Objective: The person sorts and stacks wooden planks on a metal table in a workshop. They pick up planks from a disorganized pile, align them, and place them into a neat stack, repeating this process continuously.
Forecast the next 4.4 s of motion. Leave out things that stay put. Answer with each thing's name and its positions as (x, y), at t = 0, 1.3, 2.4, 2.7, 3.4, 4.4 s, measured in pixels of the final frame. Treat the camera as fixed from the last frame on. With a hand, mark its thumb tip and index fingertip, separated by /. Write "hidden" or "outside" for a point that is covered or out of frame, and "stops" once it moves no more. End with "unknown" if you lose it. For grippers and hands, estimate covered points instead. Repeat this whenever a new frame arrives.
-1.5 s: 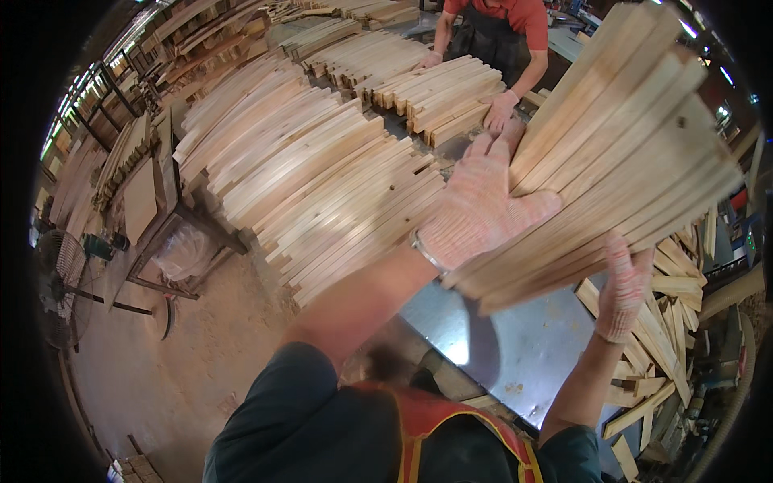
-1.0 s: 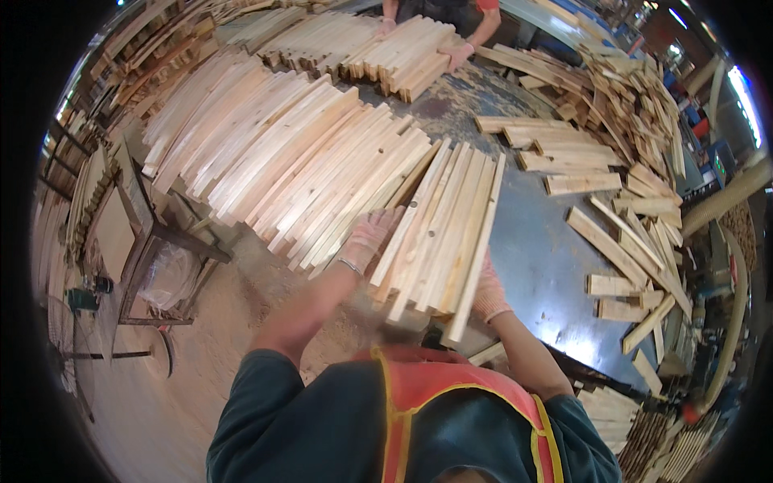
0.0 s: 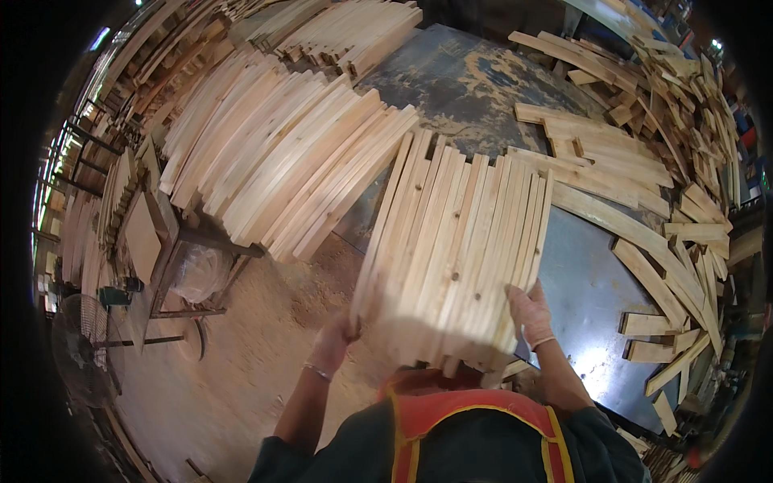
bundle of pale wooden planks: (457, 254) (445, 70) (447, 50) stops
pale wooden plank: hidden hidden (523, 135) (508, 139) (401, 185) (362, 170)
pale wooden plank: hidden hidden (588, 195) (588, 228) (422, 191) (370, 181)
tan wooden plank: hidden hidden (598, 206) (598, 206) (598, 206) (557, 220)
wide tan wooden plank: hidden hidden (667, 297) (667, 297) (667, 297) (621, 247)
left hand: (347, 315)/(358, 314) (391, 63)/(394, 62) (480, 139)/(493, 114) (466, 165)/(466, 134) (374, 270)/(362, 229) (495, 256)/(506, 216)
right hand: (512, 286)/(516, 273) (505, 76)/(505, 83) (591, 226)/(601, 202) (578, 246)/(581, 232) (400, 210)/(411, 221) (583, 246)/(603, 224)

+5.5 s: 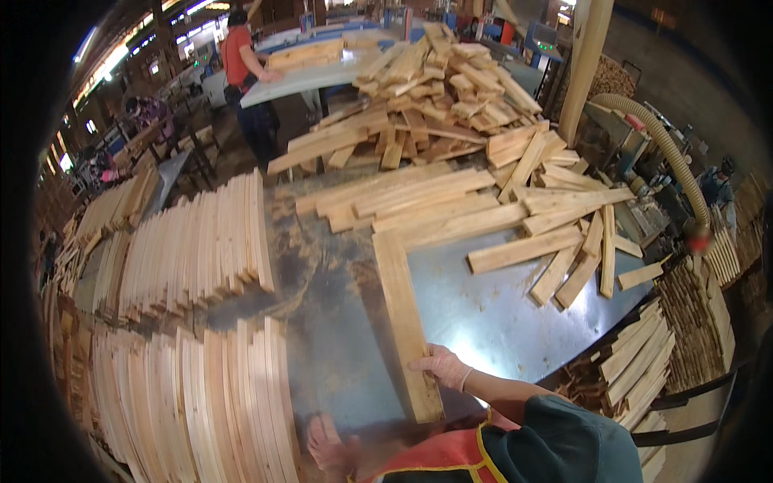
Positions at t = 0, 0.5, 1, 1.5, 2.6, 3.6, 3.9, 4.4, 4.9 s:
wide tan wooden plank: (405, 324) (281, 402) (281, 402) (281, 402) hidden hidden hidden hidden hidden
pale wooden plank: (577, 202) (577, 202) (486, 217) (416, 320) (480, 339) (324, 393) (308, 405) (301, 408) hidden
tan wooden plank: (525, 250) (525, 250) (525, 250) (525, 250) (550, 225) (351, 396) (318, 397) (314, 409) hidden
knotty wooden plank: hidden hidden hidden hidden hidden (429, 339) (429, 339) (457, 352) (409, 356)
wide wooden plank: hidden hidden hidden hidden hidden (537, 261) (537, 261) (537, 261) (465, 312)
left hand: (353, 437)/(324, 416) (419, 409)/(399, 385) (426, 427)/(405, 406) (417, 401)/(382, 381) (457, 390)/(445, 353) (348, 438)/(321, 425) (325, 445)/(291, 428) (422, 406)/(404, 373) (399, 391)/(396, 389)
right hand: (411, 363)/(407, 355) (473, 183)/(474, 167) (483, 248)/(476, 223) (414, 327)/(418, 315) (531, 263)/(515, 243) (339, 399)/(350, 390) (378, 379)/(359, 352) (456, 309)/(453, 288) (462, 304)/(463, 295)

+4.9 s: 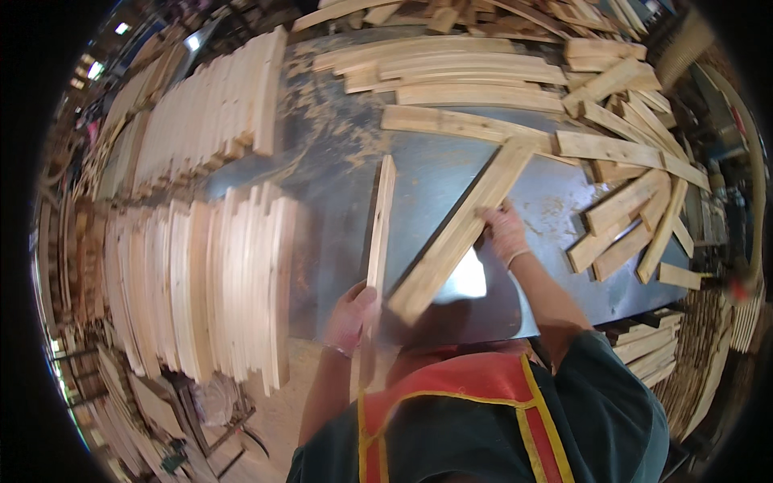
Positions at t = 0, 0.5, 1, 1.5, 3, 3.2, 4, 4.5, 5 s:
knotty wooden plank: (376, 266) (278, 286) (269, 279) hidden hidden hidden hidden hidden hidden
wide wooden plank: (465, 229) (291, 281) (295, 286) (295, 286) hidden hidden hidden hidden hidden
wide pale wooden plank: (630, 155) (630, 155) (646, 154) (600, 152) (377, 237) (391, 217) (205, 280) (111, 317) hidden
long knotty wooden plank: (477, 127) (477, 127) (477, 127) (477, 127) (477, 127) (477, 127) (451, 179) (303, 298) (295, 282)
left hand: (373, 292)/(375, 285) (307, 322)/(283, 307) (328, 331)/(308, 303) (412, 307)/(395, 272) (404, 313)/(403, 298) (391, 290)/(372, 256) (242, 299)/(239, 297) (120, 323)/(110, 316) (274, 305)/(248, 274)
right hand: (478, 209)/(483, 197) (300, 303)/(301, 282) (566, 164)/(570, 140) (574, 179)/(563, 141) (394, 260)/(393, 244) (426, 269)/(422, 247) (448, 163)/(451, 154) (318, 299)/(332, 279) (308, 304)/(320, 287)

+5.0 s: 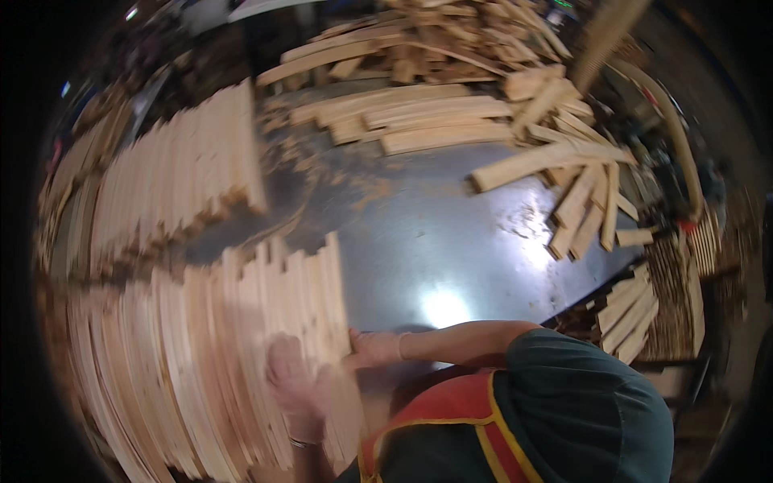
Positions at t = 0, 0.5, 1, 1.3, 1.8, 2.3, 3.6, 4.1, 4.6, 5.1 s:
long knotty wooden plank: (342, 338) (394, 299) (394, 299) (394, 299) hidden hidden hidden hidden hidden hidden
tan wooden plank: (525, 165) (514, 172) (527, 204) (505, 225) (418, 331) (369, 340) hidden hidden hidden hidden
pale wooden plank: hidden (587, 149) (544, 140) (524, 163) (411, 315) (367, 336) hidden hidden hidden hidden
reddish wooden plank: hidden hidden hidden (590, 167) (590, 167) (590, 167) (414, 317) (399, 334) (403, 323) (393, 342)
pale wooden plank: hidden hidden hidden hidden hidden (613, 164) (485, 256) (356, 334) (356, 334) hidden
tan wooden plank: hidden hidden hidden hidden hidden hidden (610, 236) (610, 236) (592, 204) (555, 238)
long pale wooden plank: hidden hidden hidden hidden hidden hidden hidden hidden (610, 154) (565, 141)
left hand: (325, 368)/(291, 338) (430, 346)/(412, 303) (461, 286)/(444, 246) (462, 325)/(437, 308) (424, 384)/(382, 371) (367, 397)/(335, 387) (431, 345)/(421, 323) (408, 382)/(400, 370) (414, 359)/(390, 334) (504, 314)/(490, 285)
right hand: (349, 362)/(351, 345) (488, 194)/(478, 173) (544, 162)/(538, 136) (527, 187)/(515, 173) (400, 353)/(406, 314) (486, 225)/(479, 203) (490, 261)/(482, 265) (405, 314)/(395, 315) (566, 240)/(551, 229) (536, 166)/(537, 137)

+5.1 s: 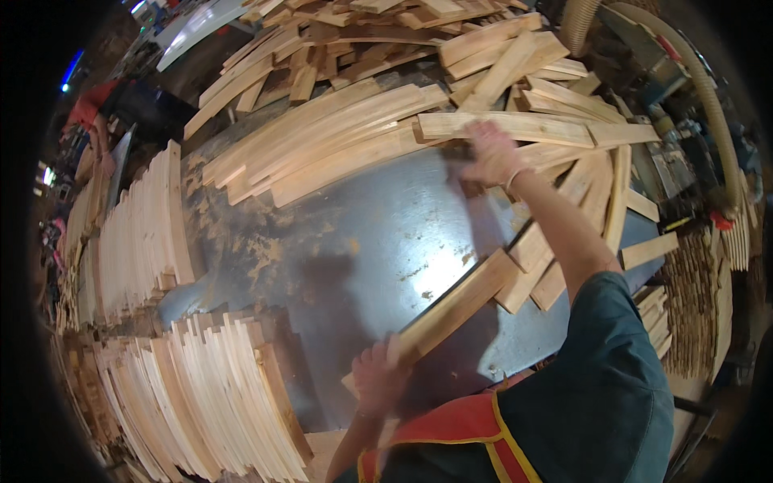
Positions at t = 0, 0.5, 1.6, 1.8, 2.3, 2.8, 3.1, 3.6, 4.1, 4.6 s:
tan wooden plank: (437, 320) (322, 340) (270, 392) hidden hidden hidden hidden hidden hidden hidden
long pale wooden plank: (507, 127) (430, 229) (289, 389) (289, 389) (289, 389) (289, 389) hidden hidden hidden hidden
smooth tan wooden plank: (550, 235) (550, 235) (494, 258) (446, 322) (365, 321) (309, 382) (271, 405) (269, 358) hidden hidden
pair of pale wooden planks: hidden (570, 154) (570, 154) (570, 154) (516, 164) (362, 296) (305, 350) (297, 348) (297, 355) (297, 355)
bunch of long wooden planks: hidden hidden (347, 125) (347, 125) (347, 125) (347, 125) (347, 125) (337, 131) (331, 155) (352, 270)
left hand: (411, 373)/(392, 340) (365, 392)/(359, 374) (352, 403)/(324, 376) (404, 376)/(386, 341) (367, 387)/(360, 377) (358, 404)/(351, 384) (337, 406)/(299, 391) (313, 389)/(293, 381) (311, 389)/(297, 387) (320, 392)/(292, 376)
right hand: (466, 172)/(468, 125) (426, 227)/(423, 217) (463, 292)/(437, 278) (429, 287)/(406, 264) (512, 184)/(488, 147) (337, 254)/(350, 237) (312, 376)/(327, 352) (382, 140)/(378, 94) (399, 156)/(380, 118) (390, 347)/(380, 295)

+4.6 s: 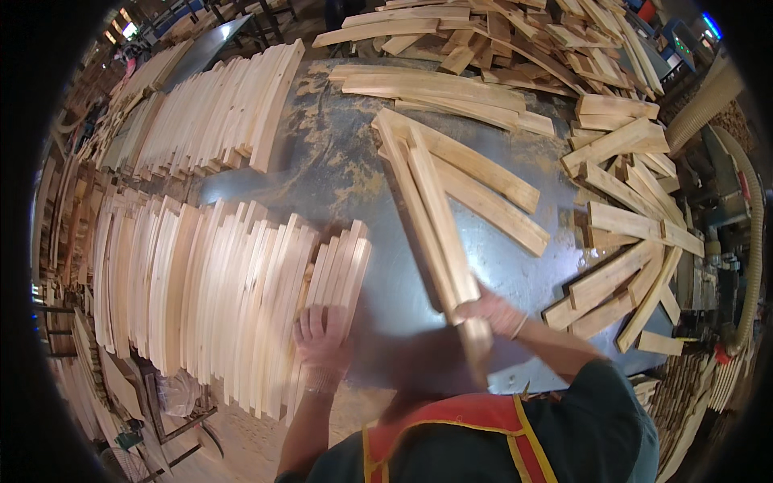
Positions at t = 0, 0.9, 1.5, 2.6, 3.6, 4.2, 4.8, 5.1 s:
bunch of long wooden planks: (437, 235) (368, 280) (369, 272) (380, 273) (380, 273) hidden hidden hidden
long yellowish wooden plank: (477, 202) (436, 180) (453, 165) (404, 177) (390, 162) stops
long wide wooden plank: (465, 159) (458, 149) (440, 90) (384, 131) (379, 119) (396, 195) (324, 285) (387, 264)
left hand: (344, 336)/(328, 308) (370, 336)/(365, 320) (366, 344)/(363, 329) (401, 350)/(389, 316) (388, 345)/(389, 323) (398, 346)/(386, 316) (348, 348)/(315, 312) (399, 357)/(357, 308)
right hand: (456, 317)/(454, 269) (485, 220)/(488, 180) (479, 135)/(472, 92) (458, 248)/(462, 220) (416, 144)/(414, 109) (482, 268)/(454, 264) (392, 361)/(396, 341) (378, 401)/(375, 388)

